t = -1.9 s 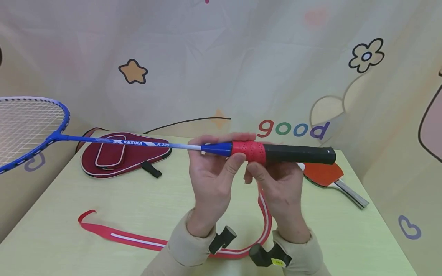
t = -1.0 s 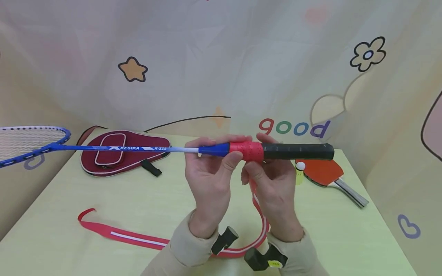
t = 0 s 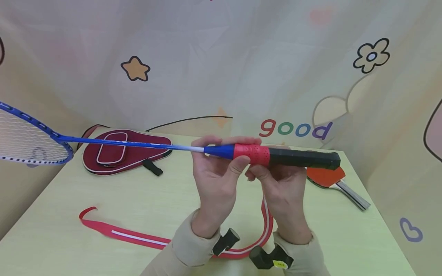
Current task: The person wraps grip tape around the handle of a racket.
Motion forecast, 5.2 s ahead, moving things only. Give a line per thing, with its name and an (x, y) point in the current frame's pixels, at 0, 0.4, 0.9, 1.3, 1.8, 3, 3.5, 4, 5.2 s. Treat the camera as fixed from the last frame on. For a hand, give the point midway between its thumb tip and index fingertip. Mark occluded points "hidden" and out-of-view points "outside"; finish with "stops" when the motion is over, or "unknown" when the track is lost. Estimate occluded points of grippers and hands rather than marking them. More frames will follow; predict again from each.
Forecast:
red grip tape: (247, 251) (250, 249) (253, 247) (254, 245) (256, 244) (261, 238) (259, 234) (261, 229) (261, 224)

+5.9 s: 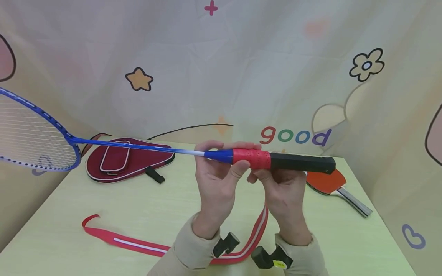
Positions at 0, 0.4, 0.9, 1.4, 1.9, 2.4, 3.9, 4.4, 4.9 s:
red grip tape: (260, 225) (261, 222) (262, 218) (263, 216) (264, 214) (265, 211) (267, 206) (269, 203) (266, 201)

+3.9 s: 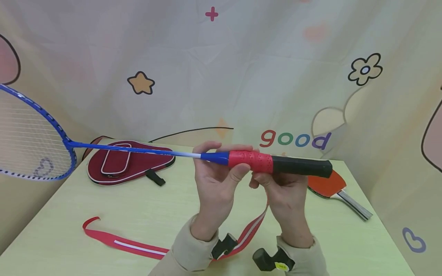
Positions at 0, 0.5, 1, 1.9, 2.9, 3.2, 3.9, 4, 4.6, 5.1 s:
red grip tape: (267, 208) (269, 205) (266, 203) (266, 201) (267, 201) (267, 200) (265, 199) (264, 199) stops

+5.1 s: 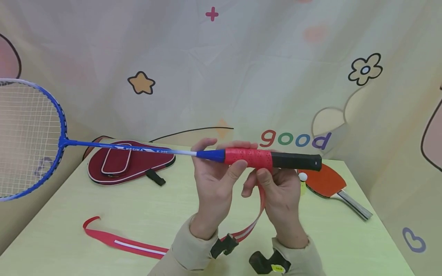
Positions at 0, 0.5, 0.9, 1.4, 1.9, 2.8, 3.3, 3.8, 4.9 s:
blue badminton racket: (162, 151) (158, 153) (149, 154) (159, 149) (156, 147) (147, 146) (153, 150) (155, 147) (163, 144)
red grip tape: (262, 197) (260, 194) (246, 183) (250, 171) (260, 184) (251, 179) (248, 190) (250, 190) (255, 191)
left hand: (231, 149) (228, 148) (216, 146) (225, 149) (221, 146) (217, 145) (220, 148) (220, 149) (226, 149)
right hand: (259, 162) (253, 159) (247, 165) (269, 153) (253, 168) (242, 178) (247, 166) (254, 160) (257, 163)

